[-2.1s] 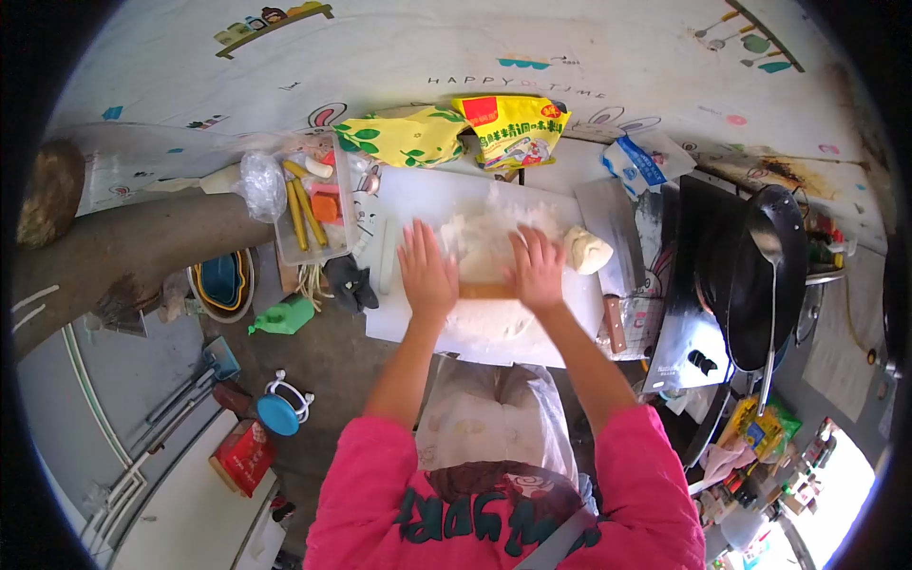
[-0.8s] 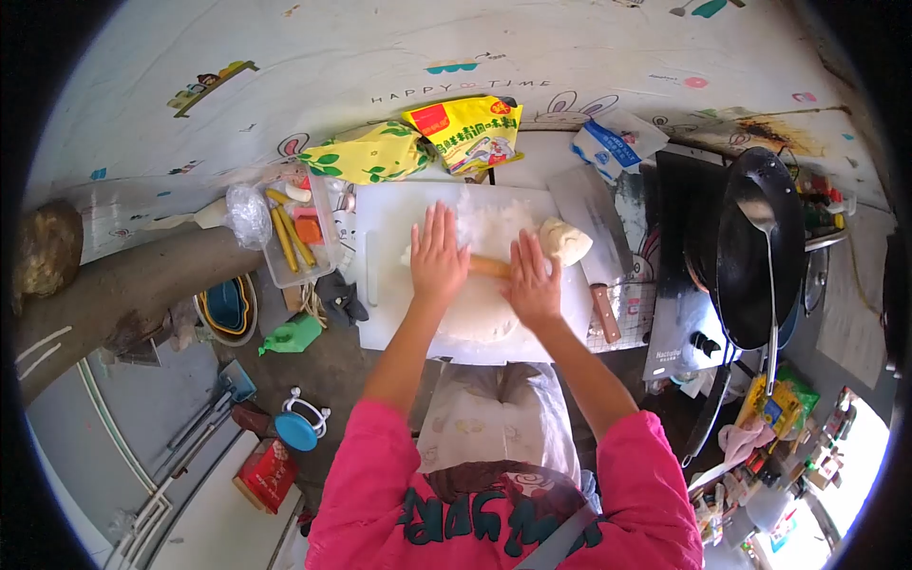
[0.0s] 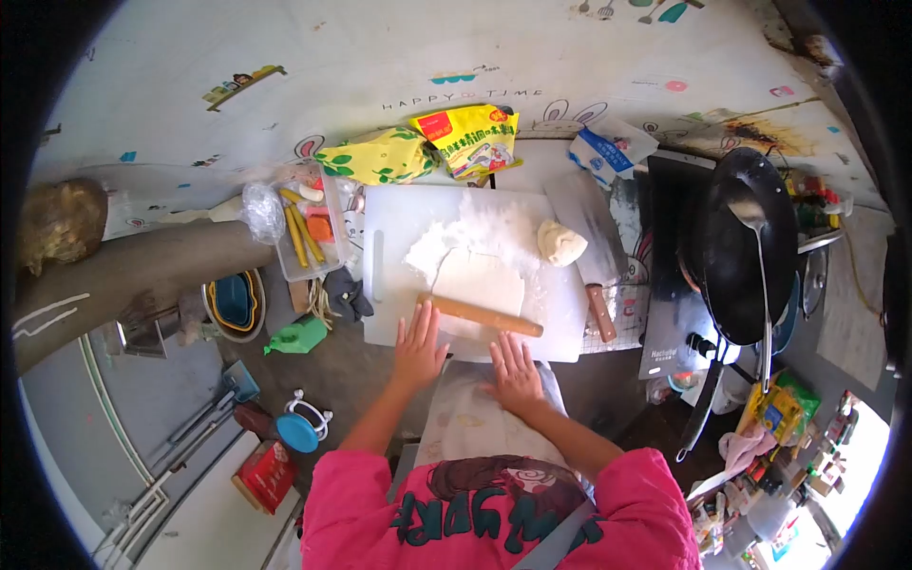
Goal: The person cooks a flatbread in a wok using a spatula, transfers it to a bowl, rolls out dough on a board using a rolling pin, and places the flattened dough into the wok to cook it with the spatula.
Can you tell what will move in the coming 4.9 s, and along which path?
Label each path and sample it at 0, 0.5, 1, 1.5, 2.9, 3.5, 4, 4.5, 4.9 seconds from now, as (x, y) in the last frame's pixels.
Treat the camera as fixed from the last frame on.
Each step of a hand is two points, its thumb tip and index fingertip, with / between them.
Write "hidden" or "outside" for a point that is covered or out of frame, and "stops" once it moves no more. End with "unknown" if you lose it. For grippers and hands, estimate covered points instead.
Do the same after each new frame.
wooden rolling pin: (480, 315) (487, 281) (483, 303) (475, 328) (431, 259) (445, 271) (489, 241) (501, 331) (458, 287)
flattened dough sheet: (477, 294) (482, 301) (482, 298) (477, 292) (470, 305) (484, 306) (445, 228) (467, 307) (463, 304)
left hand: (447, 343)/(436, 306) (489, 259)/(474, 221) (467, 299)/(455, 264) (457, 347)/(441, 312) (448, 328)/(425, 309) (448, 320)/(440, 315) (420, 283)/(422, 273) (432, 361)/(432, 346) (434, 286)/(409, 258)
right hand: (484, 389)/(496, 342) (507, 303)/(521, 255) (486, 343)/(501, 295) (482, 389)/(491, 342) (455, 258)/(450, 254) (471, 271)/(465, 267) (518, 245)/(512, 239) (507, 347)/(517, 329) (469, 286)/(470, 244)

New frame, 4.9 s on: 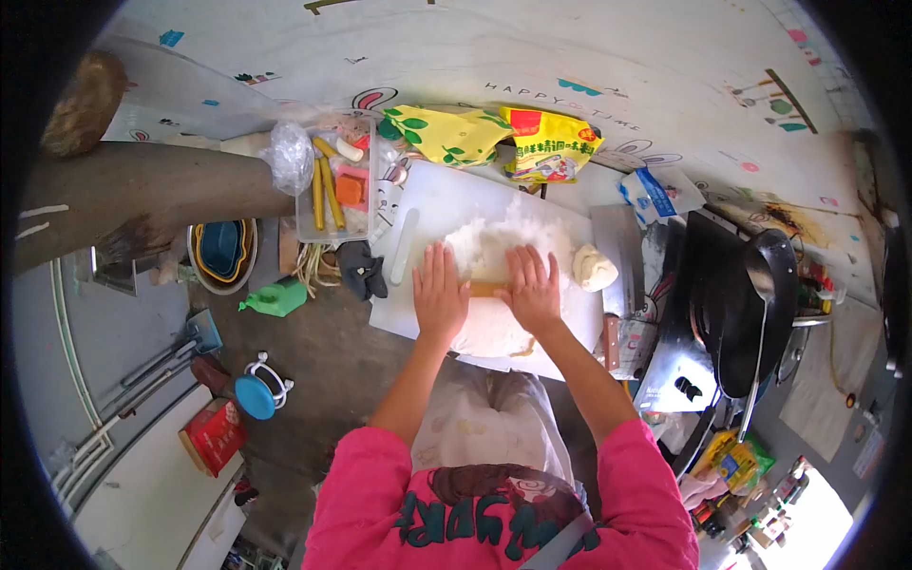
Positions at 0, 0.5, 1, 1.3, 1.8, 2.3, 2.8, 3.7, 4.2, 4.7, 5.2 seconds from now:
wooden rolling pin: (489, 289) (493, 301) (495, 250) (496, 256) (522, 264) (527, 306) (549, 284) (535, 349) (547, 345) (544, 323) (489, 328)
left hand: (464, 282)/(447, 248) (464, 319)/(449, 283) (459, 233)/(444, 199) (465, 257)/(449, 217) (510, 226)/(500, 190) (513, 287)/(513, 246) (539, 258)/(538, 215) (527, 322)/(530, 284) (542, 316)/(542, 273) (574, 281)/(574, 241) (493, 314)/(498, 274)
right hand: (498, 290)/(511, 249) (506, 310)/(534, 268) (517, 237)/(527, 209) (523, 269)/(526, 248) (529, 275)/(545, 252) (526, 320)/(540, 301) (556, 307)/(562, 293) (526, 368)/(544, 352) (536, 358)/(552, 347) (546, 352)/(565, 334) (476, 372)/(487, 338)

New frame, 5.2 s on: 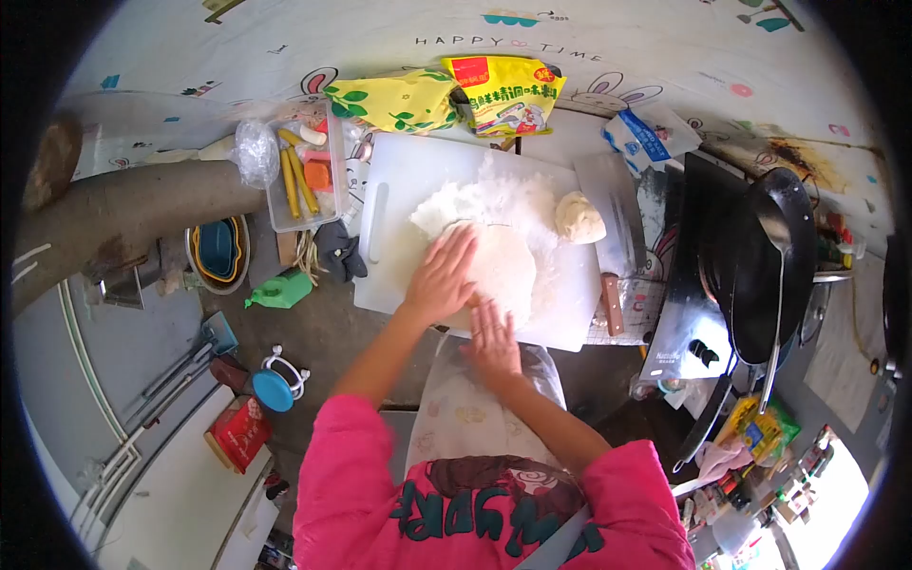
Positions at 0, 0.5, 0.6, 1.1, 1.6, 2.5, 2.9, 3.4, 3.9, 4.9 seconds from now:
wooden rolling pin: (470, 298) (448, 299) (449, 307) (431, 255) (426, 237) (440, 206) (423, 173) stops
left hand: (474, 282)/(473, 239) (431, 303)/(428, 265) (429, 297)/(420, 258) (403, 249)/(370, 222) (416, 271)/(385, 238) (412, 241)/(395, 208) (451, 258)/(442, 224) (609, 367)/(628, 345) (682, 390)/(702, 367) (695, 389)/(709, 364)
right hand: (465, 346)/(474, 308) (468, 333)/(462, 300) (472, 324)/(462, 292) (435, 223)/(436, 195) (460, 220)/(449, 207) (464, 210)/(463, 191) (505, 257)/(506, 237) (641, 380)/(645, 374) (696, 357)/(711, 355) (710, 363)/(715, 356)

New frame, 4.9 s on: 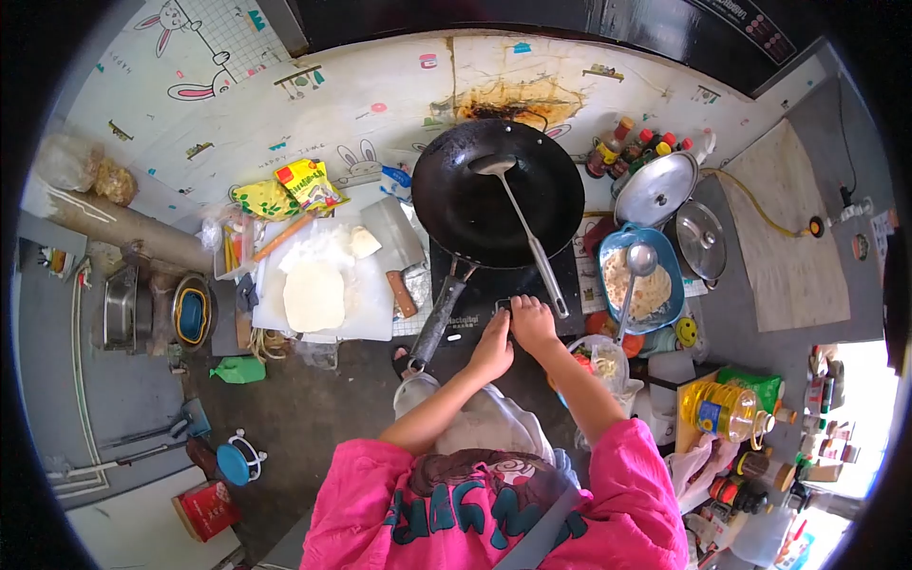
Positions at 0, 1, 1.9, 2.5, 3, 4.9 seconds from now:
flattened dough sheet: (314, 296) (314, 296) (322, 299) (313, 299) (308, 303) (467, 171)
long metal spatula: (522, 221) (522, 221) (522, 221) (522, 221) (522, 221) (565, 208)
left hand: (505, 342)/(505, 311) (359, 311)/(361, 262) (297, 277)/(286, 261) (295, 280)/(293, 266) (282, 283)/(281, 278) (498, 157)/(485, 130)
right hand: (513, 313)/(517, 305) (393, 290)/(395, 282) (321, 272)/(323, 260) (304, 267)/(306, 262) (292, 284)/(298, 281) (589, 308)/(593, 306)

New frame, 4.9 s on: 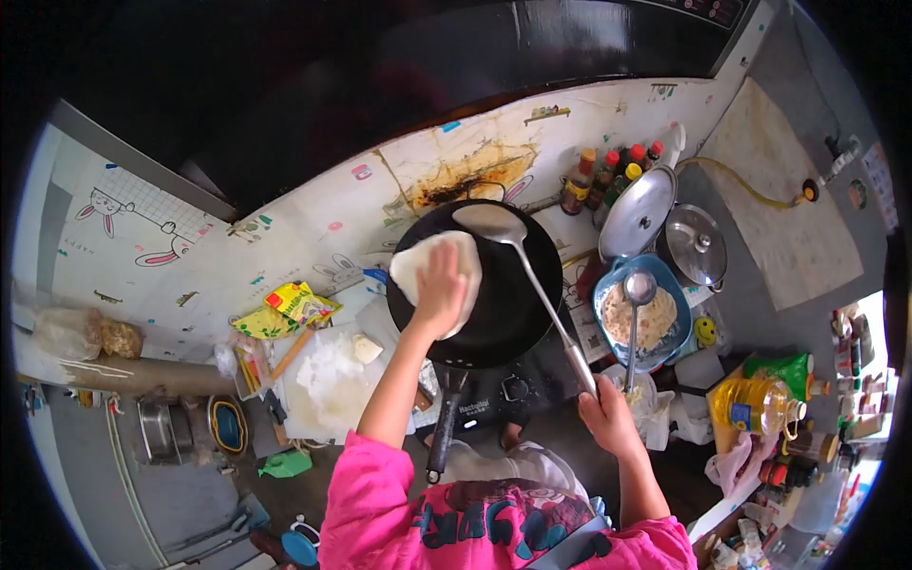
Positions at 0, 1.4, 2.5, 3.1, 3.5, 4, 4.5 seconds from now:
flattened dough sheet: (435, 279) (455, 296) (455, 296) (450, 298) (458, 297) (469, 293) (469, 293)
long metal spatula: (540, 292) (534, 383) (515, 382) (511, 384) (511, 352) (517, 333) (551, 295)
left hand: (457, 265)/(439, 235) (417, 408)/(400, 371) (410, 421)/(395, 385) (417, 425)/(405, 388) (415, 423)/(403, 389) (436, 409)/(418, 374) (478, 414)/(453, 382)
right hand: (580, 396)/(585, 389) (580, 462)/(597, 446) (559, 461)/(577, 450) (555, 463)/(572, 452) (539, 465)/(539, 460) (545, 433)/(548, 443) (591, 383)/(591, 397)

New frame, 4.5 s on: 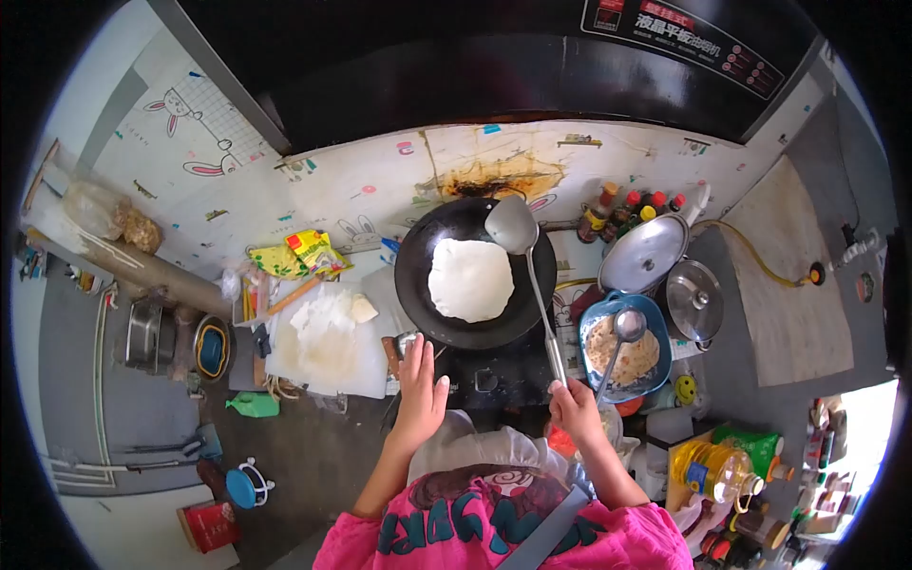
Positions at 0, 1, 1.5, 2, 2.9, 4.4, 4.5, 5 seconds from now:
flattened dough sheet: (470, 279) (470, 279) (470, 279) (460, 278) (443, 281) stops
long metal spatula: (539, 296) (518, 301) (524, 300) (492, 287) (475, 296) (466, 315) stops
left hand: (442, 378)/(429, 343) (408, 387)/(399, 369) (401, 379)/(393, 362) (400, 378)/(388, 353) stops
right hand: (552, 383)/(550, 396) (526, 384)/(522, 397) (528, 382)/(528, 393) (523, 352)/(536, 341) (512, 372)/(505, 375) (498, 365)/(486, 379) stops

